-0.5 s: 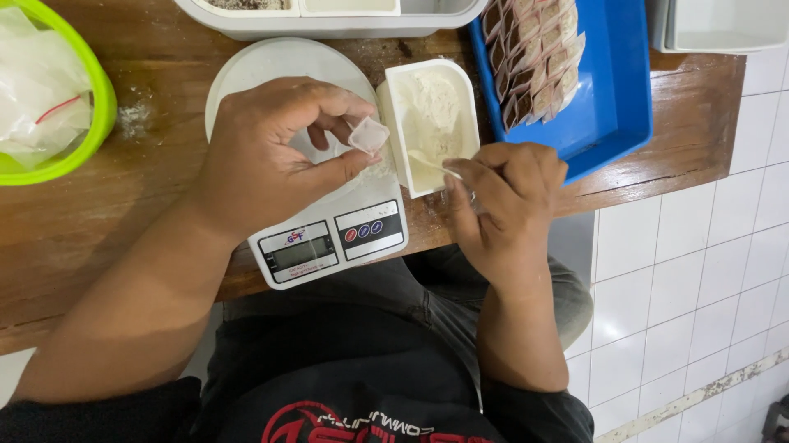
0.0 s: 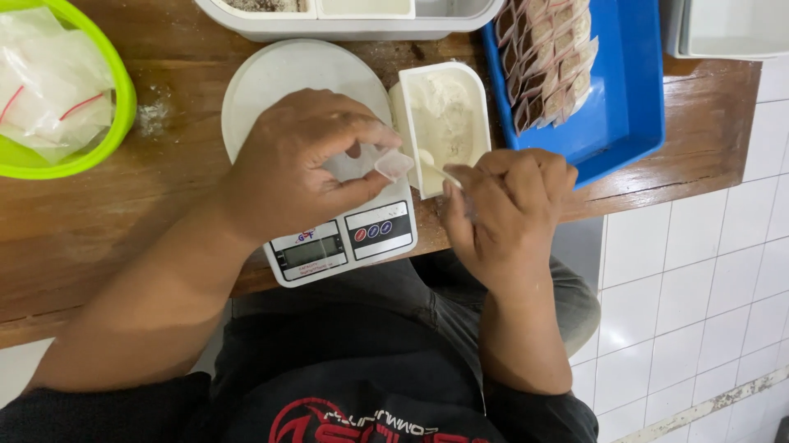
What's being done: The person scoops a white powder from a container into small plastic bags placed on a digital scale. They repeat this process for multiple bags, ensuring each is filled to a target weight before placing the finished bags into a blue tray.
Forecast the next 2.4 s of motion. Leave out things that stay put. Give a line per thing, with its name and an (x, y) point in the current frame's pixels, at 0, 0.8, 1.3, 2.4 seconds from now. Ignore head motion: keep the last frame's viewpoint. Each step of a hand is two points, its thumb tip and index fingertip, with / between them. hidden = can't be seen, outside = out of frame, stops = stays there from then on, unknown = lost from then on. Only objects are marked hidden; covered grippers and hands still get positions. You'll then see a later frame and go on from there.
small clear plastic bag: (392, 165) (387, 148) stops
small white plastic spoon: (439, 171) (451, 171) hidden (455, 140)
left hand: (400, 174)/(394, 150) (396, 159)/(392, 133) stops
right hand: (447, 179)/(452, 183) (467, 173)/(474, 176) (463, 124)/(450, 129) (476, 138)/(467, 139)

